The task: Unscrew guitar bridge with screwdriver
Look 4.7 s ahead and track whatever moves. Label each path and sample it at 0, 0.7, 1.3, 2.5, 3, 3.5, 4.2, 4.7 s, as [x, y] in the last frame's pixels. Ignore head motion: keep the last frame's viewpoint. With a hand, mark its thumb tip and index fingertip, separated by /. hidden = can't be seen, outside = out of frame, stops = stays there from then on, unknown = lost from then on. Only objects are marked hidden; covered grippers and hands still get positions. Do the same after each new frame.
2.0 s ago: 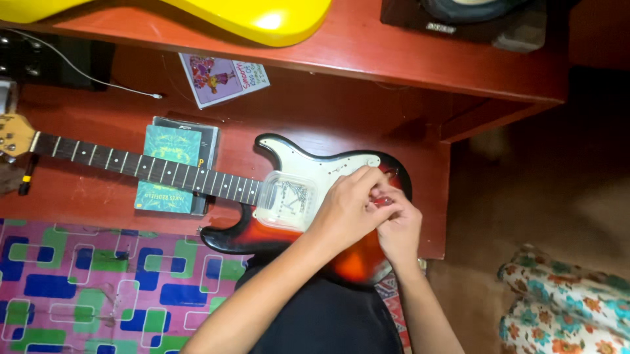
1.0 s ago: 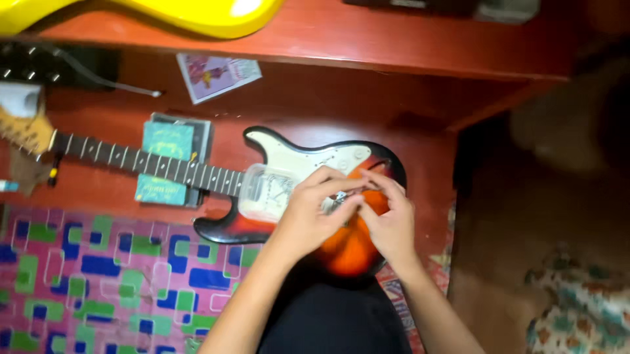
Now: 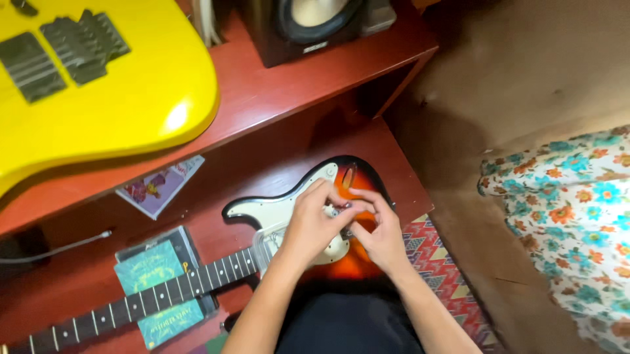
red-handled screwdriver: [346, 206] [344, 207] [345, 201] [357, 197] [343, 192] [353, 191] [366, 191] [366, 197]
left hand: [356, 210]/[343, 204] [349, 214]/[348, 205] [358, 199]/[344, 193] [369, 199]/[362, 185] [355, 190]/[346, 184] [364, 195]/[353, 182] [329, 206]/[340, 201] [324, 218]/[334, 218]
right hand: [345, 223]/[350, 189] [342, 214]/[344, 200] [341, 209]/[350, 194] [354, 209]/[358, 193] [342, 203]/[349, 195] [353, 203]/[352, 191] [365, 195]/[369, 169] [359, 204]/[359, 189]

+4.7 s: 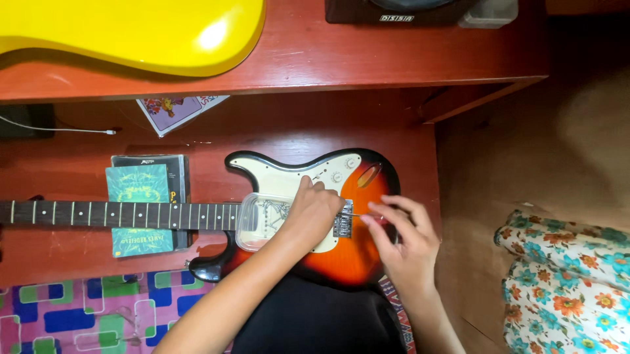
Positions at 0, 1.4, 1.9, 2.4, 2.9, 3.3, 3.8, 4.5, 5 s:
red-handled screwdriver: [374, 216] hidden hidden [380, 230] [389, 225] [396, 220] [405, 215] [365, 224] [355, 221]
left hand: [325, 209]/[334, 213] [343, 222]/[340, 218] [331, 224]/[332, 221] [331, 229]/[331, 216] [331, 223]/[332, 221] [339, 217]/[335, 215] [312, 225]/[309, 218] [277, 229]/[278, 228] [348, 225]/[356, 216]
right hand: [364, 219]/[371, 205] [404, 214]/[403, 201] [375, 207]/[379, 194] [363, 231]/[375, 209] [368, 212]/[366, 200] [380, 212]/[371, 202] [425, 211]/[411, 200] [372, 220]/[369, 221] [350, 225]/[375, 204]

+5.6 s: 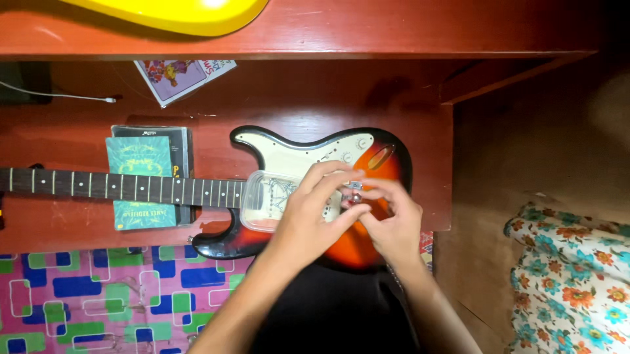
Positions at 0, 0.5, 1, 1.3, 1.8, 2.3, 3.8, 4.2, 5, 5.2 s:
red-handled screwdriver: [354, 198] [366, 201] [368, 197] [371, 195] [370, 198] [369, 188] [369, 195] [370, 197] [364, 197] [365, 195]
left hand: [366, 206]/[363, 177] [372, 204]/[360, 201] [373, 207]/[361, 194] [378, 198]/[385, 191] [378, 208]/[382, 197] [367, 200]/[371, 185] [367, 203]/[373, 192] [368, 204]/[376, 194] [371, 210]/[361, 196] [372, 212]/[379, 178]
right hand: [356, 203]/[362, 182] [355, 207]/[357, 191] [361, 207]/[367, 190] [371, 196]/[381, 184] [359, 202]/[377, 176] [357, 201]/[361, 197] [372, 200]/[364, 197] [372, 202]/[365, 200] [357, 200]/[360, 191] [366, 201]/[383, 177]

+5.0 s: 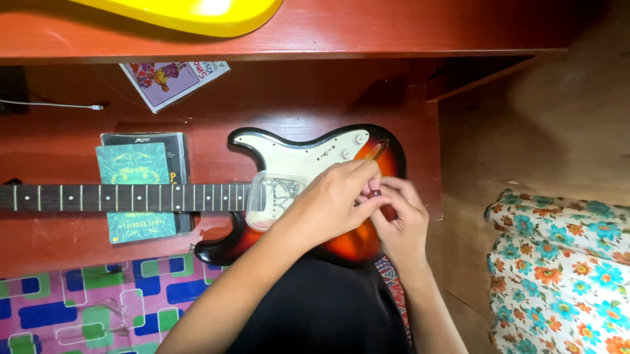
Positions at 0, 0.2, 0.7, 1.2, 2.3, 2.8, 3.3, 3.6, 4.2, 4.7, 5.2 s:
left hand: [383, 206]/[374, 192] [387, 207]/[392, 175] [380, 210]/[389, 200] [383, 205]/[374, 197] [398, 213]/[404, 200] [388, 205]/[390, 198] [388, 205]/[378, 195] [386, 212]/[381, 198] [391, 216]/[398, 189] [370, 207]/[373, 196] [394, 198]/[366, 198]
right hand: [365, 197]/[368, 189] [372, 198]/[388, 174] [370, 202]/[381, 178] [369, 205]/[371, 187] [378, 203]/[386, 172] [372, 206]/[382, 187] [358, 204]/[369, 191] [368, 205]/[377, 194] [368, 201]/[370, 190] [364, 195]/[363, 190] [353, 204]/[354, 193]

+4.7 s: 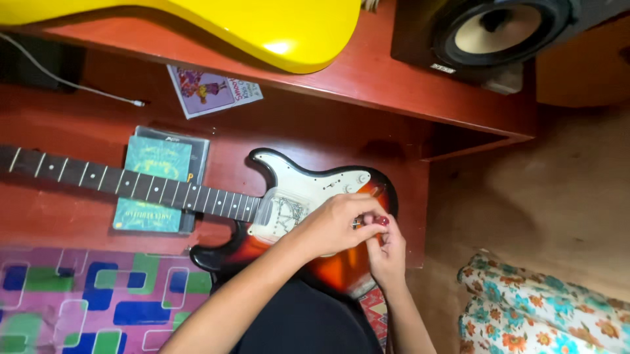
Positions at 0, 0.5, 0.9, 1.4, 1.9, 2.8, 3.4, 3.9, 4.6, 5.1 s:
red-handled screwdriver: [377, 220] [381, 223] [383, 221] [350, 220] [264, 216] [385, 232] [388, 229] [388, 234] [377, 227] [372, 229]
left hand: [379, 230]/[383, 221] [400, 225]/[376, 222] [396, 223]/[383, 215] [364, 221]/[360, 209] [278, 213]/[271, 203] [361, 224]/[370, 222] [369, 235]/[375, 232] [368, 235]/[374, 232] [390, 233]/[382, 229] [389, 237]/[378, 228]
right hand: [367, 226]/[367, 221] [353, 236]/[355, 226] [345, 241]/[351, 228] [350, 235]/[351, 222] [300, 225]/[310, 208] [388, 234]/[385, 229] [383, 232]/[381, 226] [381, 235]/[381, 230] [369, 244]/[376, 231] [364, 240]/[368, 230]

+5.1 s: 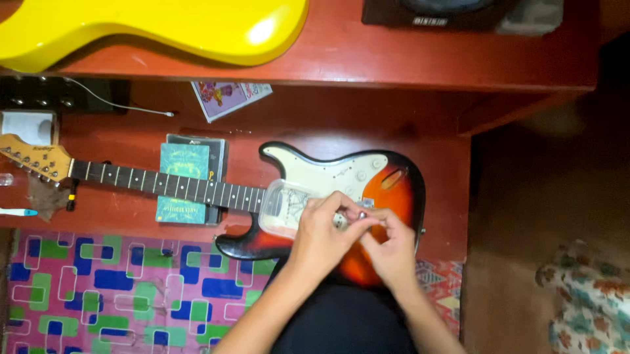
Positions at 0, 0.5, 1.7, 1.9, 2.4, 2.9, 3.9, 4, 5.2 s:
red-handled screwdriver: [360, 215] [362, 217] [357, 231] [361, 224] [361, 224] [373, 227] [375, 227] [370, 230] [366, 223]
left hand: [372, 223]/[358, 214] [375, 225]/[358, 218] [363, 248]/[370, 239] [372, 240]/[364, 227] [378, 232]/[361, 224] [392, 238]/[384, 216] [384, 242]/[380, 229] [384, 245]/[383, 224] [380, 236]/[375, 214]
right hand: [358, 227]/[361, 216] [358, 232]/[362, 218] [363, 237]/[373, 217] [357, 232]/[364, 221] [363, 229]/[362, 218] [378, 230]/[368, 219] [368, 234]/[377, 220] [362, 233]/[369, 221] [367, 228]/[364, 215]

